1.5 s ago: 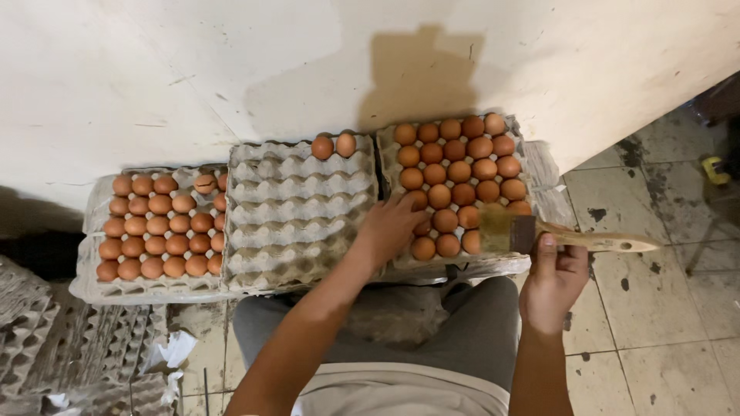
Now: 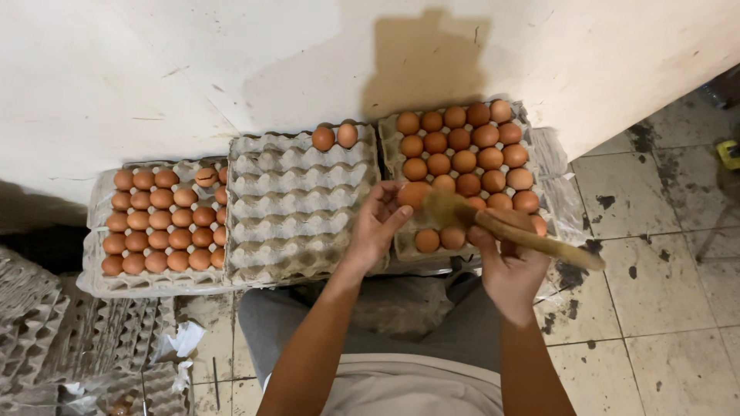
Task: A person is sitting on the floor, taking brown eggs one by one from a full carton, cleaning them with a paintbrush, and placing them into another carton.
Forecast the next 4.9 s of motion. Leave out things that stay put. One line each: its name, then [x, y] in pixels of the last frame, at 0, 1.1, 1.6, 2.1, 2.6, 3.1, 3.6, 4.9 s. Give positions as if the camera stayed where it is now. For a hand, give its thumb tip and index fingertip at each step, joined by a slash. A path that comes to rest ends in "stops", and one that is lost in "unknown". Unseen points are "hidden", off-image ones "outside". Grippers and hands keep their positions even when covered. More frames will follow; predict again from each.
wooden-handled paintbrush: [506, 231] [483, 219] [487, 234] [486, 226] [495, 216] [497, 240] [466, 241] [476, 248]
brown egg: [414, 196] [415, 212] [396, 197] [396, 205] [395, 199] [397, 197] [396, 199] [401, 209]
left hand: [410, 207]/[406, 185] [415, 228]/[403, 181] [392, 205]/[390, 178] [390, 212]/[390, 187] [386, 208]/[385, 183] [390, 206]/[385, 185] [391, 209]/[385, 190] [404, 224]/[393, 190]
right hand: [468, 228]/[499, 215] [465, 210]/[464, 197] [452, 220]/[463, 218] [448, 223]/[461, 219] [472, 209]/[484, 195] [466, 221]/[481, 218] [429, 232]/[445, 209] [440, 221]/[445, 216]

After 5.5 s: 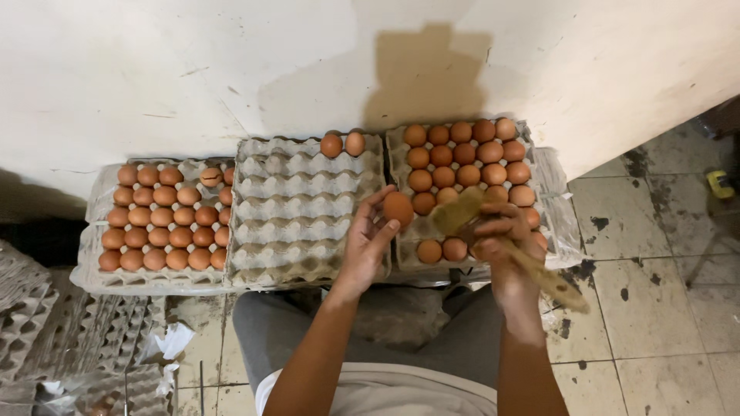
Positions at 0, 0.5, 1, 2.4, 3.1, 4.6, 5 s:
wooden-handled paintbrush: [509, 247] [484, 248] [485, 247] [498, 241] [492, 248] [499, 237] [487, 262]
brown egg: [397, 208] [405, 213] [414, 221] [409, 227] [422, 218] [416, 226] [419, 224]
left hand: [394, 221]/[388, 188] [406, 227]/[399, 194] [418, 240]/[411, 197] [410, 232]/[401, 209] [409, 222]/[423, 210] [412, 240]/[412, 198] [407, 227]/[406, 216]
right hand: [476, 234]/[479, 224] [441, 226]/[446, 218] [444, 236]/[450, 223] [462, 229]/[473, 207] [448, 235]/[458, 220] [453, 234]/[471, 218] [438, 253]/[447, 240]

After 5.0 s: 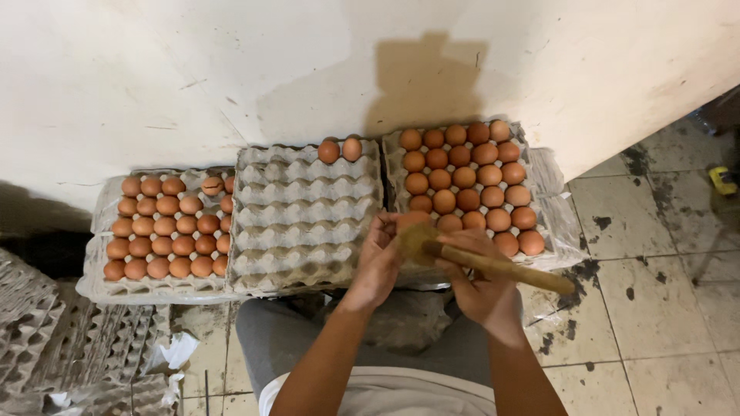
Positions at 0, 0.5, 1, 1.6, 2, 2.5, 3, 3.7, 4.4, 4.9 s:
wooden-handled paintbrush: [480, 261] [479, 256] [488, 243] [496, 262] [516, 263] [545, 265] [471, 269] [467, 261] [448, 264] [430, 272]
brown egg: [413, 225] [414, 224] [391, 219] [305, 150] stops
brown egg: [427, 254] [427, 254] [427, 254] [427, 254] [427, 254] [425, 251] [402, 232] [402, 234] [397, 240] [395, 231]
left hand: [402, 230]/[401, 218] [403, 230]/[418, 218] [396, 236]/[380, 202] [310, 156]/[305, 140] [314, 166]/[299, 135] [429, 271]/[424, 244] [405, 243]/[406, 216] [410, 249]/[407, 204] [386, 232]/[407, 223] [383, 229]/[409, 220]
right hand: [432, 254]/[441, 240] [444, 243]/[449, 234] [464, 229]/[461, 219] [471, 254]/[473, 244] [480, 252]/[489, 242] [501, 248]/[517, 233] [432, 257]/[441, 246] [434, 252]/[437, 251] [420, 250]/[417, 241] [415, 264]/[405, 251]

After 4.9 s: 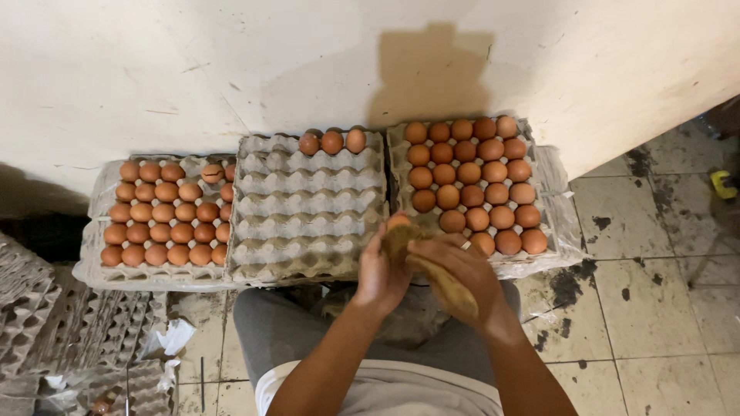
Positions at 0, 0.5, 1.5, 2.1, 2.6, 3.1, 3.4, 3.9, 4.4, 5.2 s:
wooden-handled paintbrush: [432, 268] [446, 258] [480, 249] [484, 244] [481, 255] [460, 257] [489, 255] [473, 272] [496, 274] [502, 287]
brown egg: [398, 225] [397, 234] [408, 237] [410, 237] [397, 229] [400, 224] [299, 186] [284, 143] stops
left hand: [386, 223]/[412, 215] [389, 226]/[409, 219] [418, 250]/[415, 209] [414, 250]/[410, 211] [393, 236]/[396, 218] [389, 229]/[396, 235] [319, 194]/[291, 187] [279, 153]/[283, 131] [274, 156]/[287, 130] [419, 206]/[427, 186]
right hand: [418, 260]/[408, 246] [423, 249]/[418, 240] [439, 242]/[445, 234] [441, 235]/[454, 227] [432, 243]/[441, 231] [440, 244]/[434, 233] [465, 249]/[470, 236] [460, 265]/[455, 248] [480, 264]/[480, 250] [471, 276]/[474, 257]

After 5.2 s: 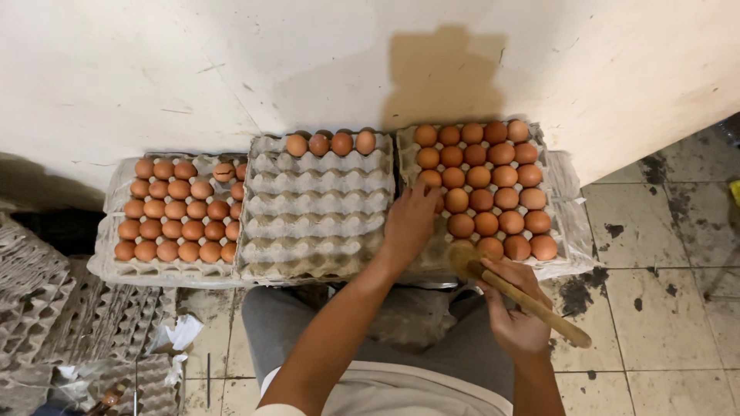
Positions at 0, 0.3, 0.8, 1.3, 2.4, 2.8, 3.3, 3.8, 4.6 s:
wooden-handled paintbrush: [515, 294] [515, 292] [493, 286] [490, 272] [458, 265] [456, 272] [462, 276] [490, 290] [474, 274]
brown egg: [434, 202] [434, 202] [420, 235] [421, 238] [407, 246] [408, 242] [405, 239] [413, 250] [409, 241]
left hand: [431, 209]/[439, 190] [434, 212]/[430, 186] [419, 251]/[426, 220] [418, 254]/[422, 214] [398, 238]/[419, 225] [401, 239]/[420, 228] [394, 238]/[412, 230] [416, 263]/[418, 235] [409, 252]/[416, 221]
right hand: [483, 281]/[487, 262] [483, 283]/[487, 263] [461, 272]/[460, 261] [450, 252]/[461, 252] [437, 252]/[431, 241] [439, 262]/[435, 249] [445, 262]/[440, 252] [454, 279]/[455, 266] [447, 270]/[442, 257]

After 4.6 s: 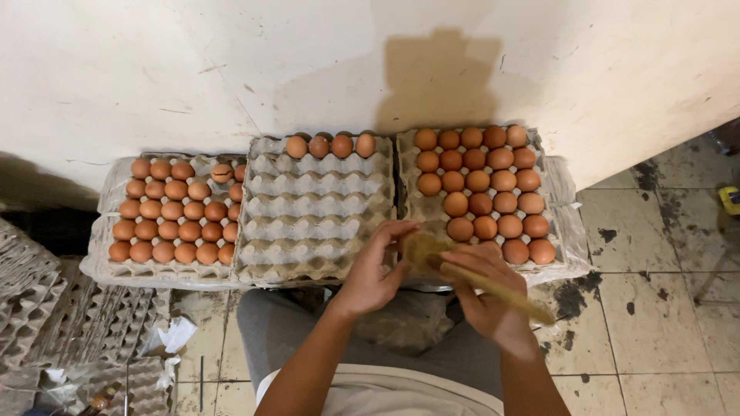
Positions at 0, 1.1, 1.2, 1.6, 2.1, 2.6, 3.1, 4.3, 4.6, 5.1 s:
wooden-handled paintbrush: [474, 277] [483, 279] [485, 272] [483, 288] [502, 284] [475, 288] [477, 281] [416, 297] stops
brown egg: [410, 244] [407, 240] [413, 241] [413, 240] [419, 246] [413, 249] [411, 251] [274, 159] [268, 145] [272, 145]
left hand: [410, 255]/[416, 225] [406, 248]/[408, 229] [410, 250]/[407, 237] [404, 248]/[413, 240] [420, 263]/[417, 231] [417, 264]/[415, 237] [409, 260]/[410, 225] [286, 167]/[267, 148] [262, 153]/[273, 134] [273, 159]/[276, 131]
right hand: [447, 273]/[443, 260] [455, 266]/[451, 255] [459, 257]/[460, 243] [453, 278]/[450, 264] [461, 269]/[463, 252] [450, 272]/[445, 259] [454, 271]/[444, 260] [411, 299]/[397, 280] [416, 308]/[397, 281] [421, 319]/[401, 286]

